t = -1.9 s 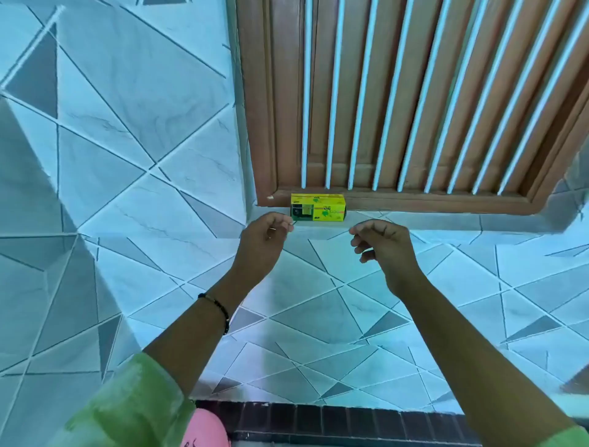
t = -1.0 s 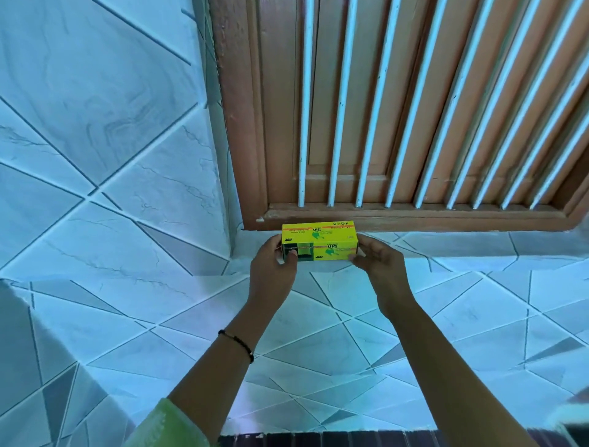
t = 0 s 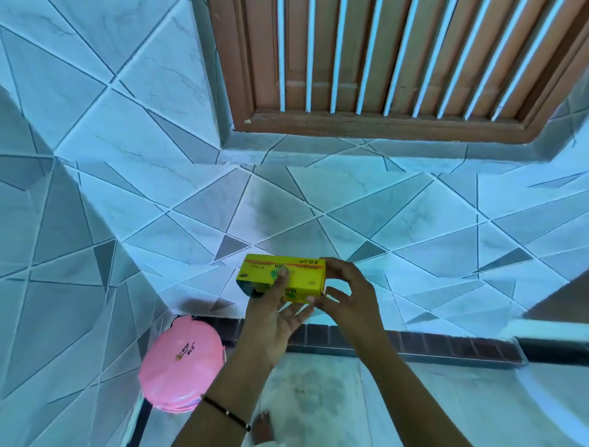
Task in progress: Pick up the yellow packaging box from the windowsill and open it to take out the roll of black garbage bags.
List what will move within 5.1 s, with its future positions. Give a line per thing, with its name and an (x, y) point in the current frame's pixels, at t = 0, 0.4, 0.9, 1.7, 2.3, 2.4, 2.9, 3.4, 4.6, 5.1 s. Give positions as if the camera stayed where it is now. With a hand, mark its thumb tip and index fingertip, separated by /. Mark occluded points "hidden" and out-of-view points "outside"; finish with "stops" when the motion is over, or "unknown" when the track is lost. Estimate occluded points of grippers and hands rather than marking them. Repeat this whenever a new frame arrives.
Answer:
yellow packaging box: (282, 278) (270, 284) (236, 277) (236, 274) (237, 270) (239, 271) (222, 265) (236, 264) (237, 221) (268, 119)
roll of black garbage bags: hidden hidden hidden hidden hidden hidden hidden (285, 292) (335, 253) (339, 228)
left hand: (286, 271)/(291, 268) (275, 278)/(277, 274) (241, 272)/(240, 263) (242, 278)/(230, 265) (241, 271)/(236, 259) (243, 271)/(236, 261) (227, 261)/(222, 252) (249, 270)/(230, 247) (242, 220)/(237, 220) (266, 112)/(268, 121)
right hand: (307, 300)/(319, 264) (293, 313)/(312, 278) (264, 299)/(277, 275) (271, 301)/(262, 283) (282, 297)/(289, 305) (285, 300)/(291, 302) (270, 310)/(259, 289) (267, 301)/(276, 295) (351, 263)/(350, 259) (359, 237)/(355, 230)

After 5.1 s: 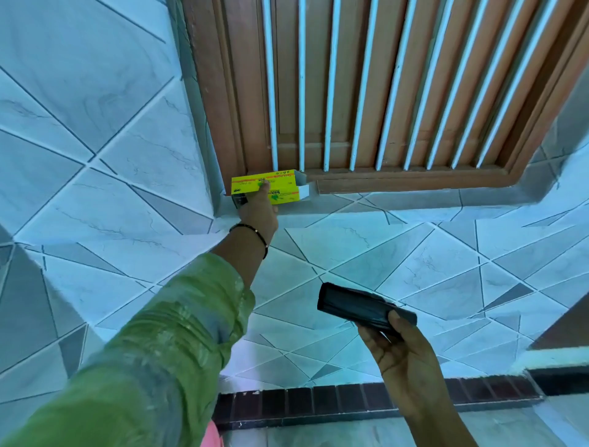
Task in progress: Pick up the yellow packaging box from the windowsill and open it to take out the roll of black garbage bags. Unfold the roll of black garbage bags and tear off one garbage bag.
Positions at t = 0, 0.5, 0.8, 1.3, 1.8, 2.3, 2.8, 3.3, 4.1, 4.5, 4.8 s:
yellow packaging box: (267, 187) (281, 193) stops
roll of black garbage bags: (366, 308) (367, 301) (350, 302) (335, 356) (327, 406) (365, 405) (378, 417) (351, 442) (398, 421) (415, 422) (407, 424)
single black garbage bag: hidden hidden hidden hidden (291, 396) (276, 397) (276, 440) outside (278, 444) (269, 438) (273, 441)
left hand: (264, 181)/(267, 190) (279, 182)/(276, 196) (272, 198)/(270, 212) (335, 345)/(331, 363) (286, 373)/(295, 383) (210, 382)/(218, 376) (195, 363)/(155, 347) (318, 379)/(317, 377) (270, 378)/(263, 393) (232, 378)/(228, 393) (235, 386)/(233, 399)
right hand: (393, 319)/(384, 307) (391, 315)/(384, 305) (370, 306)/(365, 299) (348, 330)/(343, 323) (302, 385)/(299, 383) (340, 381)/(332, 374) (348, 379)/(343, 374) (316, 404)/(311, 399) (370, 391)/(355, 383) (386, 396)/(370, 385) (372, 401)/(359, 385)

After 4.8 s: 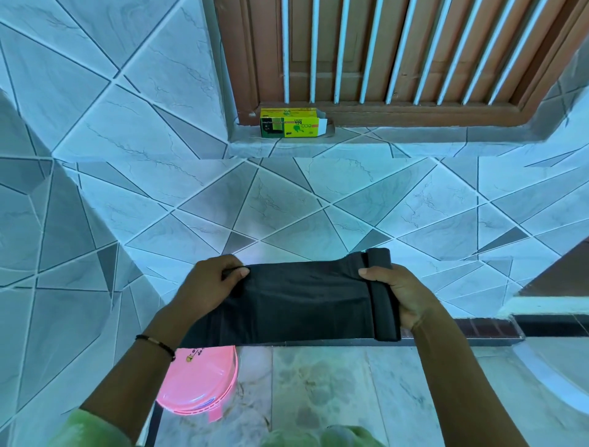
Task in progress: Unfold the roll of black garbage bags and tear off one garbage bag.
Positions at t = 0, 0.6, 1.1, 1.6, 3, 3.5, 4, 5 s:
roll of black garbage bags: (384, 294) (360, 289) (372, 286) (349, 294) (350, 278) (351, 285) (351, 294) (343, 306)
single black garbage bag: (276, 304) (297, 327) (283, 322) (300, 324) (297, 330) (316, 347) (294, 334) (274, 342)
left hand: (247, 269)/(245, 277) (304, 260)/(306, 272) (294, 259)/(295, 273) (318, 267)/(311, 288) (312, 241)/(326, 256) (307, 249)/(328, 252) (309, 252)/(316, 269) (313, 264)/(304, 295)
right hand: (357, 275)/(348, 271) (332, 277)/(325, 273) (348, 278)/(340, 273) (322, 269)/(322, 265) (327, 248)/(328, 250) unknown

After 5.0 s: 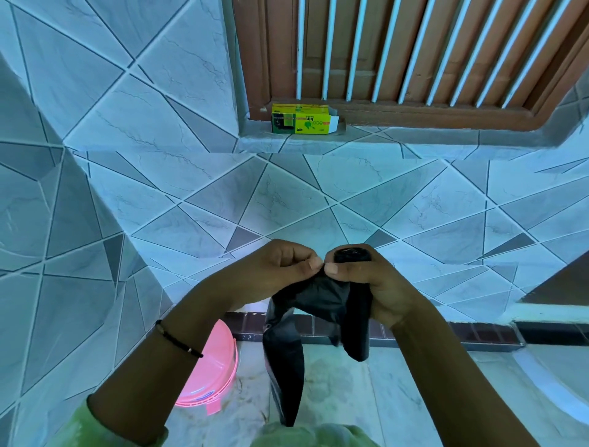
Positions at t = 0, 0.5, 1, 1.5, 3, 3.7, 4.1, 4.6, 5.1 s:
roll of black garbage bags: (355, 303) (349, 309) (339, 295) (338, 293) (360, 311) (361, 309) (350, 275) (356, 281) (359, 291)
single black garbage bag: (285, 336) (290, 350) (287, 357) (288, 356) (272, 346) (278, 358) (293, 340) (283, 333) (256, 323)
left hand: (325, 260)/(317, 290) (328, 262)/(297, 292) (320, 250)/(315, 278) (325, 246)/(313, 274) (314, 300)/(309, 309) (324, 269)/(315, 305) (313, 236)/(321, 255) (309, 250)/(290, 274) (307, 273)/(296, 280)
right hand: (320, 277)/(331, 279) (320, 273)/(328, 275) (332, 259)/(340, 267) (323, 258)/(338, 261) (319, 281)/(323, 276) (328, 291)/(332, 278) (334, 248)/(300, 231) (321, 257)/(314, 245) (324, 282)/(321, 266)

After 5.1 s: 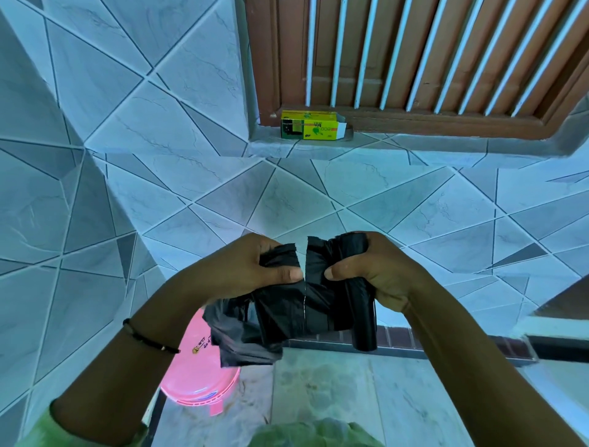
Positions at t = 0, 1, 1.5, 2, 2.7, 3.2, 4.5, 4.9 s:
roll of black garbage bags: (359, 291) (372, 277) (377, 264) (381, 260) (378, 279) (355, 292) (349, 296) (353, 273)
single black garbage bag: (258, 318) (280, 312) (277, 323) (264, 322) (290, 317) (297, 327) (288, 303) (272, 306)
left hand: (308, 272)/(297, 278) (320, 293)/(310, 297) (313, 265)/(307, 275) (312, 287)/(287, 286) (323, 261)/(310, 278) (302, 247)/(330, 250) (273, 232)/(278, 231) (259, 237)/(268, 219)
right hand: (325, 282)/(322, 266) (340, 267)/(343, 255) (349, 248)/(351, 238) (350, 243)/(350, 230) (334, 238)/(335, 234) (339, 236)/(353, 257) (316, 270)/(323, 261) (349, 226)/(345, 219)

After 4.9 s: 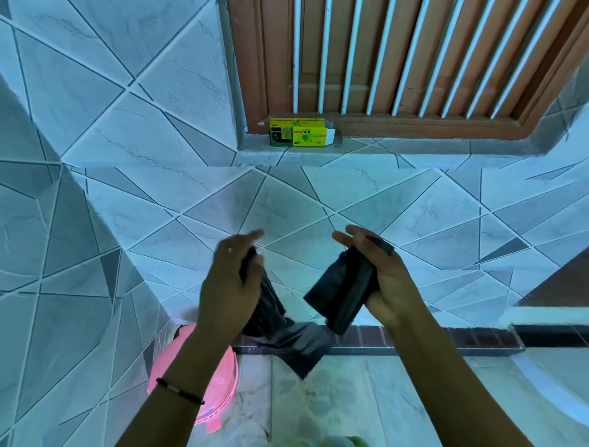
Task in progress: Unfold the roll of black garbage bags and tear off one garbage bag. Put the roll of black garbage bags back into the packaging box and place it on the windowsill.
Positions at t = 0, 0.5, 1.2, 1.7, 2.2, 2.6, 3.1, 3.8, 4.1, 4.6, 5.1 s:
yellow packaging box: (300, 133) (300, 133) (300, 133) (300, 133) (300, 133) (300, 133) (300, 131) (288, 175) (267, 204) (265, 235) (283, 223)
roll of black garbage bags: (357, 284) (304, 257) (292, 249) (318, 208) (328, 183) (345, 161) (365, 152) (352, 144) (329, 180) (305, 215) (307, 219)
single black garbage bag: (276, 323) (272, 352) (249, 323) (286, 257) (304, 221) (291, 211) (285, 202) (279, 233) (265, 271) (235, 302) (260, 288)
left hand: (258, 252)/(266, 233) (290, 270)/(295, 261) (269, 247)/(275, 250) (294, 210)/(306, 206) (320, 194)/(316, 182) (315, 164)/(302, 141) (303, 137)/(303, 112) (301, 184)/(285, 168) (280, 213)/(266, 192) (280, 247)/(273, 213) (298, 244)/(286, 217)
right hand: (351, 236)/(345, 229) (311, 249)/(314, 240) (345, 214)/(346, 207) (340, 207)/(332, 203) (341, 190)/(343, 180) (359, 168)/(363, 153) (378, 162)/(384, 147) (361, 161)/(369, 141) (341, 194)/(338, 184) (321, 226)/(312, 210) (320, 209)/(319, 186)

